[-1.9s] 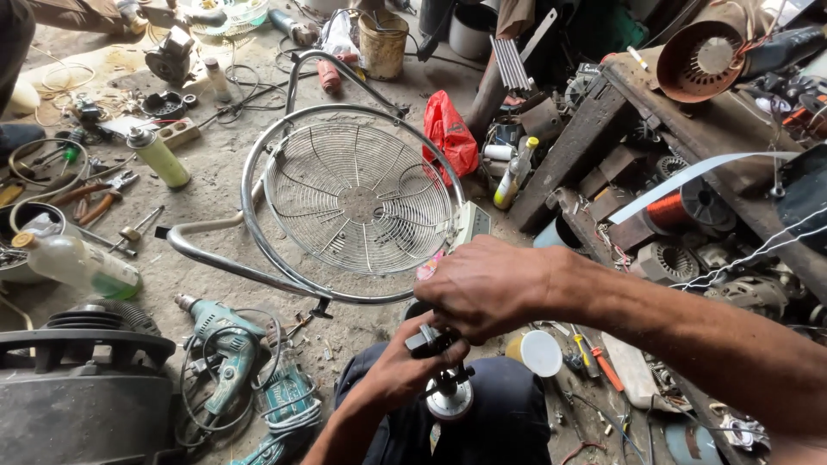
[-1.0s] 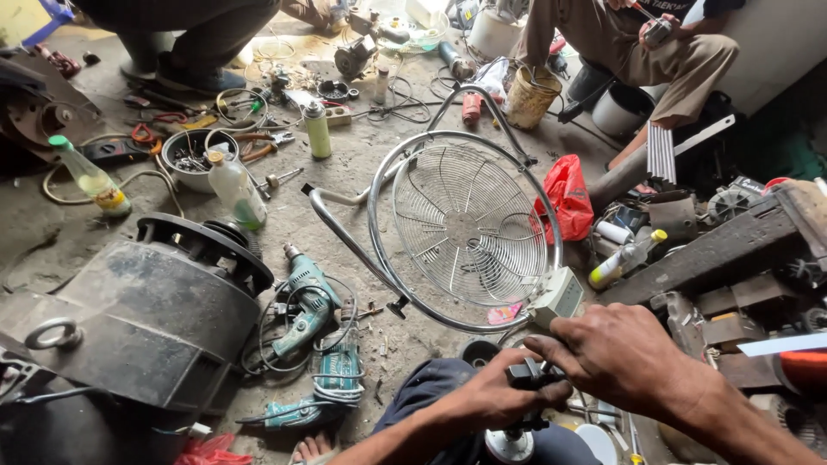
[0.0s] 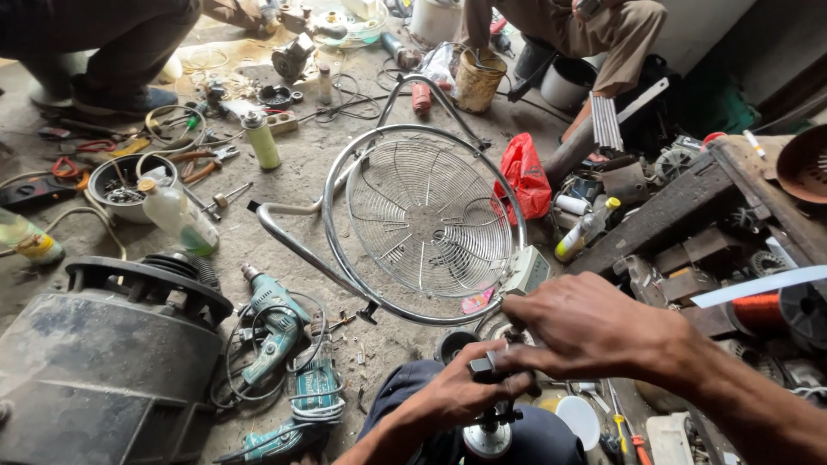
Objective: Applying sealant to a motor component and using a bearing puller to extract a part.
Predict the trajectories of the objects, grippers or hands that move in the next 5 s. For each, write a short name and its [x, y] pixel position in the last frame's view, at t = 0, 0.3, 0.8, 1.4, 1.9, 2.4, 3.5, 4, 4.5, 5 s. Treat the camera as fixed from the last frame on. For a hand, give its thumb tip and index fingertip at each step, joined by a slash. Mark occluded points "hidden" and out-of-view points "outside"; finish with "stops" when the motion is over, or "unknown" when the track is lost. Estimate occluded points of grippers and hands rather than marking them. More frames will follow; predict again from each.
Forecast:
metal bearing puller: [498, 368] [497, 371] [494, 370] [506, 350] [495, 357] [491, 359] [482, 355] [486, 370] [474, 369] [484, 363]
round motor rotor with shaft: [487, 438] [486, 441] [483, 439] [496, 415] [495, 411] [495, 407] stops
left hand: [524, 385]/[509, 350] [521, 386]/[508, 353] [523, 387]/[520, 375] [521, 364]/[505, 344] [499, 380]/[516, 354] [498, 390]/[523, 353] [495, 381]/[522, 335] [499, 405]/[520, 353] [516, 401]/[510, 378] [518, 379]/[525, 357]
right hand: [506, 352]/[536, 333] [501, 358]/[543, 334] [504, 350]/[546, 331] [516, 307]/[559, 323] [504, 316]/[526, 326] [541, 385]/[545, 395] [513, 405]/[502, 362] [501, 425]/[494, 385] [513, 406]/[515, 383] [503, 399]/[506, 398]

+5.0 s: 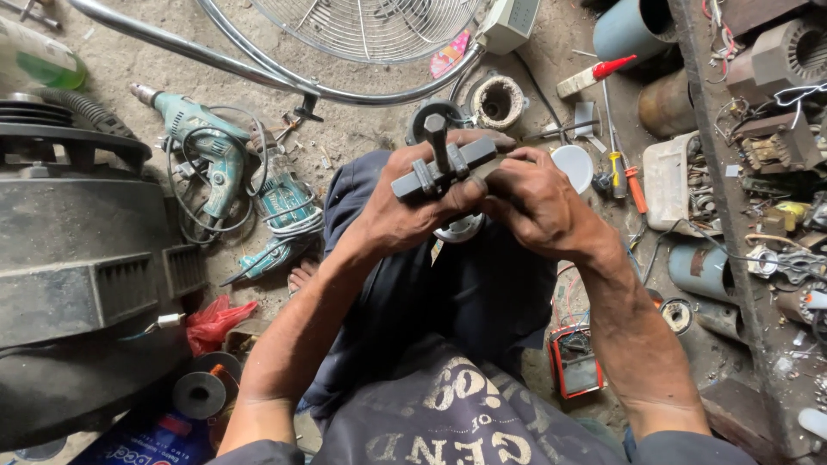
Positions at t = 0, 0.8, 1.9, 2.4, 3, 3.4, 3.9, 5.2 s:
metal bearing puller: [445, 171] [447, 182] [454, 157] [452, 143] [447, 154] [463, 147] [468, 124] [473, 139]
round motor rotor with shaft: [457, 227] [457, 233] [465, 220] [464, 208] [460, 223] [459, 221] [460, 215] [470, 234]
left hand: [487, 187]/[496, 150] [488, 196]/[501, 147] [517, 167]/[488, 168] [515, 163]/[488, 154] [510, 174]/[487, 167] [524, 164]/[501, 159] [526, 142]/[502, 138] [528, 160]/[518, 151]
right hand: [480, 202]/[483, 199] [492, 211]/[476, 177] [465, 240]/[474, 200] [454, 230]/[473, 184] [467, 239]/[470, 194] [484, 227]/[477, 178] [476, 217]/[471, 171] [539, 49]/[475, 61]

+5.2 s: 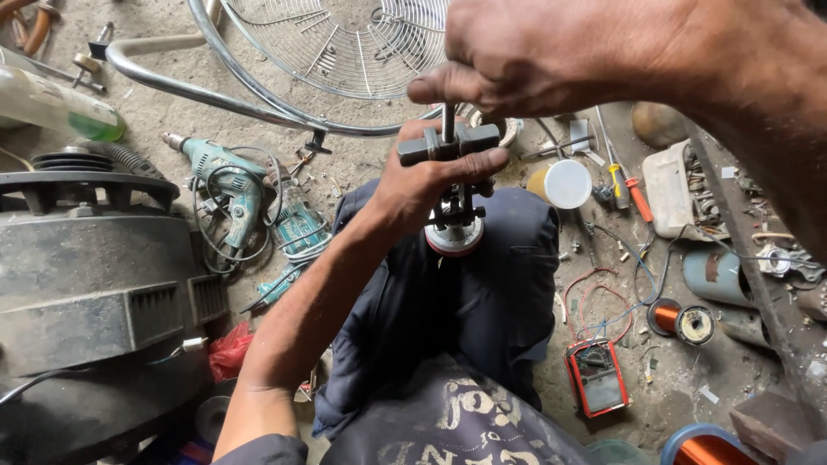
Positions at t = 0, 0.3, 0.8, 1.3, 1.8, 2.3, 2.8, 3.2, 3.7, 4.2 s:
metal bearing puller: [448, 149] [452, 151] [455, 155] [453, 157] [453, 158] [451, 160] [443, 152] [384, 68] [447, 122] [429, 115]
round motor rotor with shaft: [454, 235] [454, 234] [456, 237] [453, 238] [454, 238] [454, 239] [452, 234] [465, 180] [455, 194] [441, 204]
left hand: [498, 163]/[491, 156] [502, 163]/[493, 158] [504, 171]/[497, 165] [502, 173]/[492, 165] [503, 174]/[497, 162] [503, 174]/[488, 170] [498, 167]/[478, 167] [444, 58]/[427, 74] [498, 144]/[492, 123] [489, 132]/[475, 120]
right hand: [497, 64]/[444, 80] [423, 114]/[506, 103] [449, 113]/[476, 82] [473, 105]/[483, 99] [444, 110]/[495, 93] [458, 94]/[471, 53] [561, 166]/[557, 139] [441, 235]/[458, 134] [434, 74]/[534, 75] [533, 79]/outside

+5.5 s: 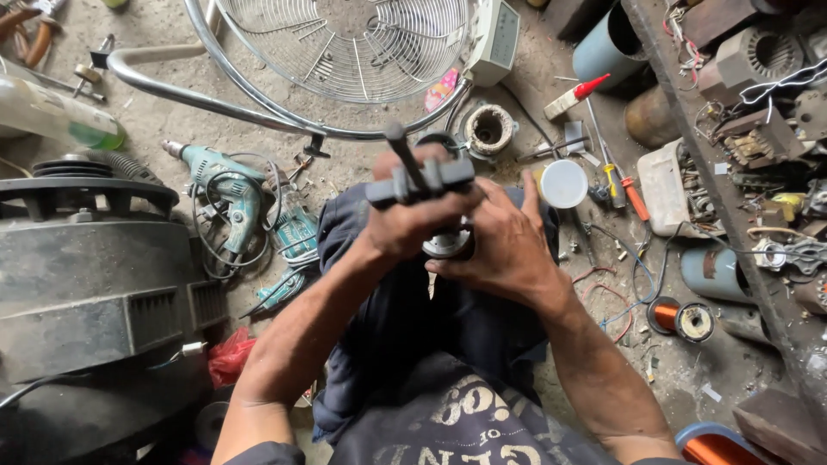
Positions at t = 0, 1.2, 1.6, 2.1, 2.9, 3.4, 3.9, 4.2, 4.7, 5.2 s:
metal bearing puller: [421, 185] [428, 201] [427, 208] [429, 209] [439, 210] stops
round motor rotor with shaft: [447, 243] [447, 259] [448, 260] [439, 263] [432, 270] stops
left hand: [483, 194]/[462, 189] [481, 221]/[463, 215] [481, 231]/[463, 220] [478, 236]/[461, 225] [473, 234]/[455, 224] [470, 238]/[454, 225] [474, 239]/[464, 224] stops
right hand: [436, 267]/[458, 210] [455, 244]/[471, 233] [470, 220]/[475, 202] [457, 223]/[465, 214] [459, 224]/[462, 214] [455, 226]/[455, 209] [451, 221]/[451, 212] [446, 224]/[452, 219] [456, 222]/[451, 203] [449, 222]/[445, 209]

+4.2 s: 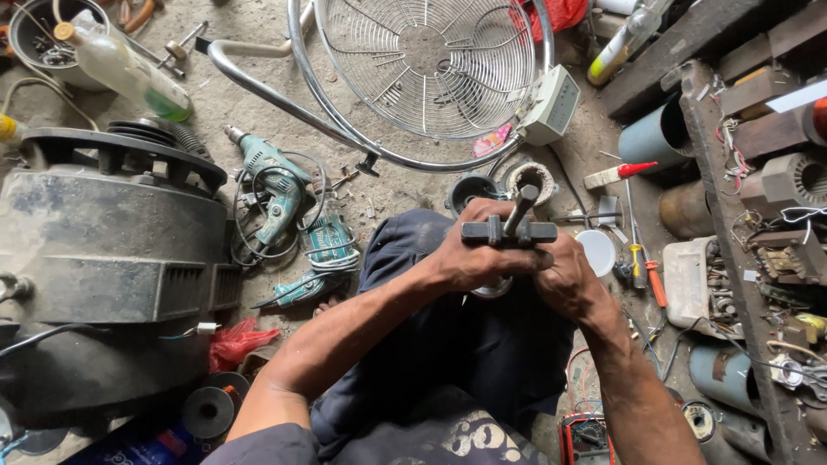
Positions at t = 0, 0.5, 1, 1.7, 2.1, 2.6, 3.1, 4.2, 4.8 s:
right hand: [501, 247]/[505, 246] [509, 249]/[506, 231] [504, 246]/[501, 235] [507, 252]/[503, 241] [505, 250]/[502, 242] [524, 261]/[516, 252] [514, 277]/[509, 258] [512, 277]/[508, 269] [512, 274]/[513, 276]

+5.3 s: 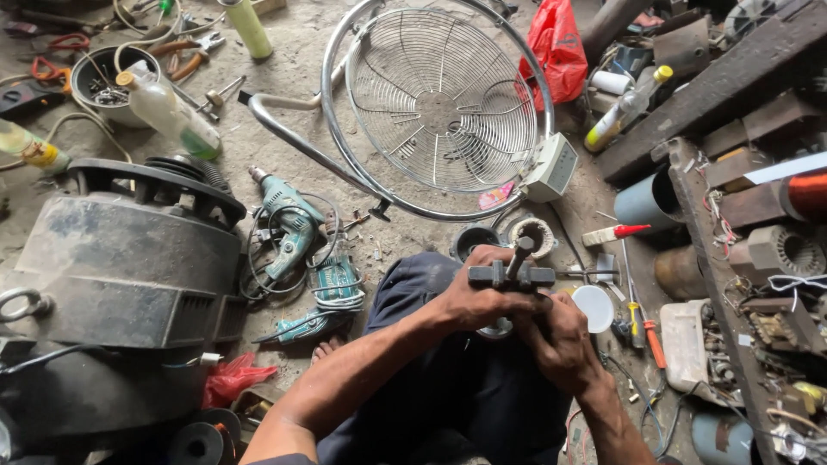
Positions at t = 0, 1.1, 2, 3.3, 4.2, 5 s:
metal bearing puller: [510, 276] [515, 273] [511, 277] [522, 284] [559, 187] [585, 170]
round motor rotor with shaft: [494, 328] [496, 324] [492, 327] hidden [597, 256] [585, 230]
left hand: [542, 306]/[529, 292] [544, 304]/[535, 290] [542, 308]/[526, 294] [551, 318]/[549, 296] [589, 218]/[593, 213] [631, 192]/[596, 191]
right hand: [519, 317]/[517, 311] [520, 315]/[519, 316] [515, 313]/[521, 327] [517, 298]/[506, 287] [634, 385]/[630, 388] [515, 361]/[510, 346]

